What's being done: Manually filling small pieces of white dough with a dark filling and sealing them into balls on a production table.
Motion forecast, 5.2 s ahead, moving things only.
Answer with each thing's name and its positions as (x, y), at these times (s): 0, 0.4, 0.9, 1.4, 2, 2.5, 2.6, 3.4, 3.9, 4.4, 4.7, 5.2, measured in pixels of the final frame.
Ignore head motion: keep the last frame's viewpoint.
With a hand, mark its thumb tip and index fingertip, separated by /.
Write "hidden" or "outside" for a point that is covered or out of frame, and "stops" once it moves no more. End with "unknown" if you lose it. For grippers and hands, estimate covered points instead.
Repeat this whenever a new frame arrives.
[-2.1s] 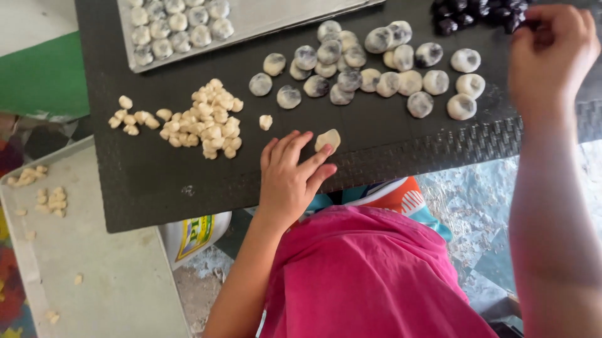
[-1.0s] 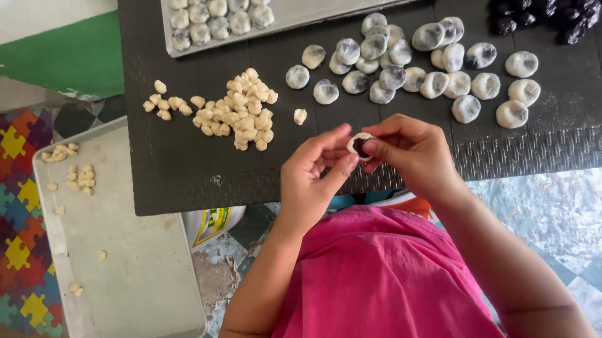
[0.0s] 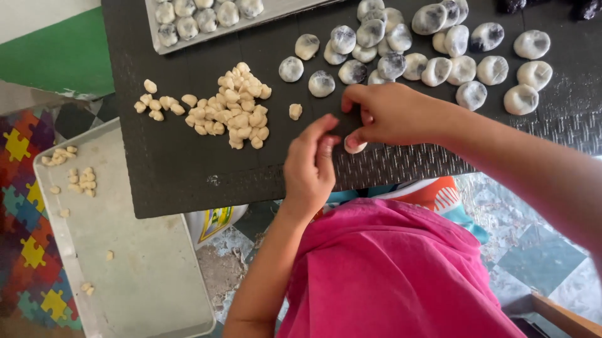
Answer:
white dough piece: (356, 145) (359, 148) outside (595, 54) stops
white dough piece: (295, 112) (313, 125) (339, 144) (351, 141) (364, 138) stops
left hand: (326, 139)/(327, 118) (302, 115)/(297, 107) (341, 152)/(336, 139) (366, 170)/(358, 129) (373, 176)/(362, 134) (373, 174)/(361, 137) (373, 174)/(362, 137) (374, 175)/(364, 140) (377, 178)/(372, 142) stops
right hand: (349, 145)/(352, 115) (354, 155)/(353, 132) (587, 66)/(594, 64) (361, 160)/(360, 141) (577, 2)/outside outside outside outside outside outside outside outside

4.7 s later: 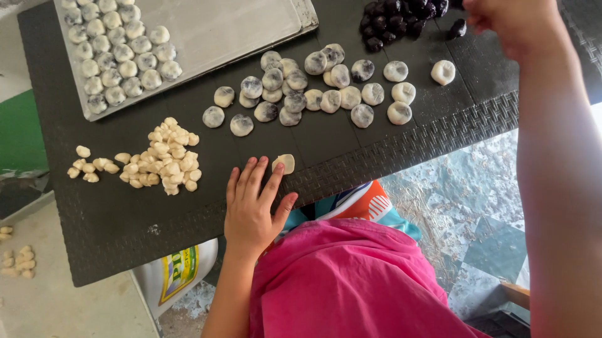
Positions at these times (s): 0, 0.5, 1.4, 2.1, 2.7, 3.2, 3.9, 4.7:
white dough piece: (284, 164) (284, 164) (281, 164) (281, 166) (267, 161) (260, 165) (270, 171) hidden
dark filling ball: hidden hidden hidden (279, 165) (264, 161) hidden hidden hidden
left hand: (295, 194)/(282, 165) (294, 195)/(281, 166) (283, 179)/(275, 161) (278, 168)/(270, 162) (263, 175)/(251, 159) (268, 175)/(265, 166) (202, 179)/(194, 175) (263, 203)/(250, 194)
right hand: (470, 4)/(474, 16) outside/(496, 1) (351, 119)/(345, 133) (285, 166)/(282, 157) (273, 161)/(272, 153) (274, 162)/(266, 156) (269, 182)/(264, 153) (417, 104)/(431, 97)

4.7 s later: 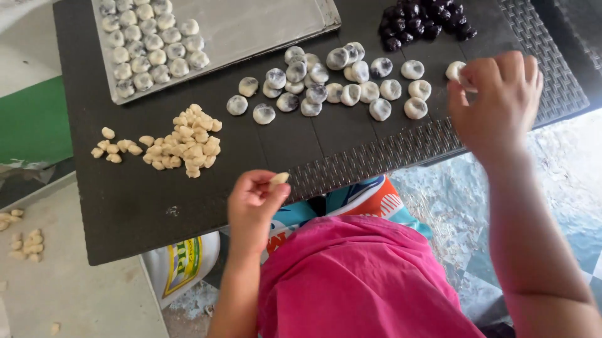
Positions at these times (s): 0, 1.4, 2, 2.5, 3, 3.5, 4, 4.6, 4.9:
white dough piece: (279, 178) (292, 153) (292, 153) (290, 147) (292, 155) (290, 154) (300, 153) (247, 154) (242, 156)
white dough piece: hidden hidden hidden hidden hidden hidden (344, 152) (289, 147) (292, 151)
left hand: (285, 187)/(272, 178) (300, 178)/(293, 161) (265, 169)/(266, 161) (277, 165)/(289, 154) (204, 129)/(200, 120) (297, 190)/(294, 173) (290, 151)/(287, 144) (246, 149)/(244, 130) (304, 172)/(290, 143)
right hand: (435, 99)/(449, 93) (292, 178)/(290, 162) (300, 170)/(298, 162) (300, 164)/(295, 152) (307, 165)/(299, 142) (298, 183)/(294, 171) (344, 159)/(354, 133) (289, 152)/(289, 143) (298, 171)/(292, 148)

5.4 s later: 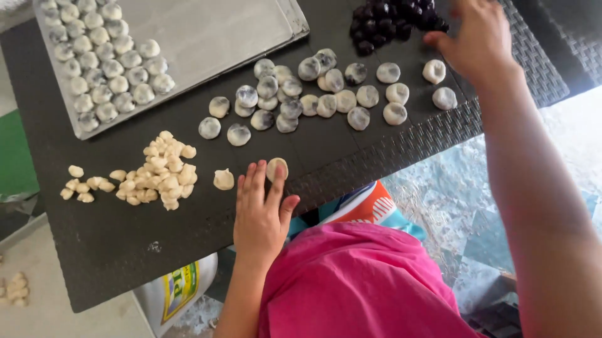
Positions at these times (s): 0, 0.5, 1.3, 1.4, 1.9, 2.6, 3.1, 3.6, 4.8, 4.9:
white dough piece: (224, 179) (224, 179) (224, 179) (224, 179) (224, 179) (221, 181) (273, 182) (271, 181) (266, 189) (265, 192)
white dough piece: (277, 170) (277, 172) (268, 182) (267, 179) (273, 178) (280, 177) (340, 130) (402, 82) stops
dark filling ball: hidden (292, 156) (269, 177) (266, 180) hidden hidden hidden hidden hidden hidden
left hand: (297, 199)/(281, 167) (274, 171)/(271, 170) (265, 190)/(259, 176) (263, 190)/(251, 172) (276, 183)/(275, 179) (206, 186)/(201, 176) (257, 183)/(261, 180) (290, 206)/(273, 172) (256, 196)/(250, 187) (255, 201)/(246, 187)
right hand: (431, 33)/(447, 22) (293, 160)/(288, 141) (268, 193)/(267, 177) (270, 184)/(271, 173) (280, 172)/(274, 167) (276, 185)/(271, 158) (353, 116)/(342, 119) (427, 22)/(434, 13) (258, 201)/(253, 182) (257, 201)/(251, 183)

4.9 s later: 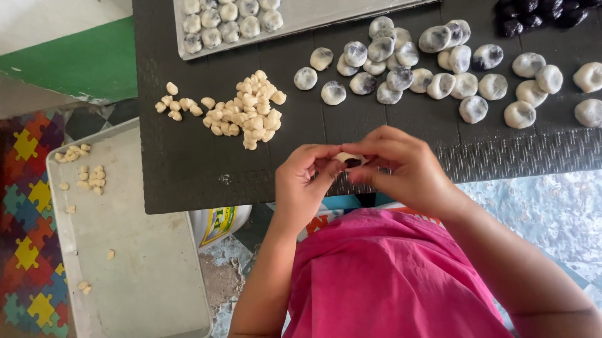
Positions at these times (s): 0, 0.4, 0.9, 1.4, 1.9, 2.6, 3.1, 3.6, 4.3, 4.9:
white dough piece: (350, 160) (346, 148) (359, 151) (358, 154) (504, 74) (510, 78) stops
white dough piece: hidden hidden hidden hidden (304, 102) (369, 143) (373, 143) (368, 143) (369, 147) (363, 146)
dark filling ball: hidden hidden hidden hidden hidden hidden hidden (480, 77) (419, 113) (364, 146)
left hand: (348, 165)/(344, 149) (358, 156)/(349, 137) (356, 149)/(351, 138) (308, 139)/(318, 124) (303, 106)/(302, 101) (372, 171)/(364, 135) (373, 162)/(369, 135) (362, 141)/(361, 132) (369, 151)/(365, 141) (368, 153)/(363, 138)
right hand: (350, 166)/(350, 146) (355, 146)/(351, 144) (366, 143)/(357, 131) (354, 156)/(347, 136) (489, 94)/(505, 85) (373, 170)/(372, 144) (599, 12)/(598, 15) (494, 79)/(494, 62) (372, 149)/(373, 139) (367, 148)/(367, 139)

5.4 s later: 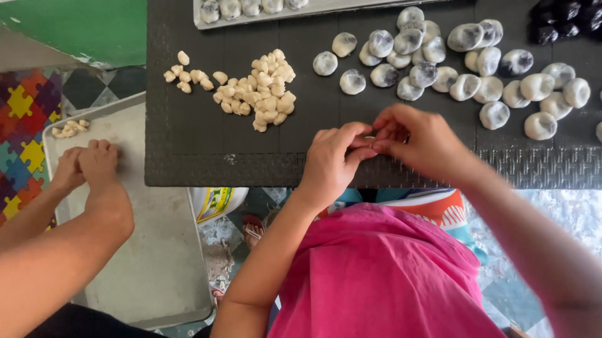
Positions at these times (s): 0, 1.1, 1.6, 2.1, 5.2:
white dough piece: hidden (180, 90) (369, 163) hidden (371, 141)
left hand: (379, 152)/(369, 133) (191, 94)/(180, 86) (373, 181)/(371, 156) (370, 178)/(369, 169) (370, 159)/(369, 140)
right hand: (376, 147)/(376, 127) (515, 141)/(524, 109) (370, 169)/(369, 150) (370, 171)/(366, 161) outside

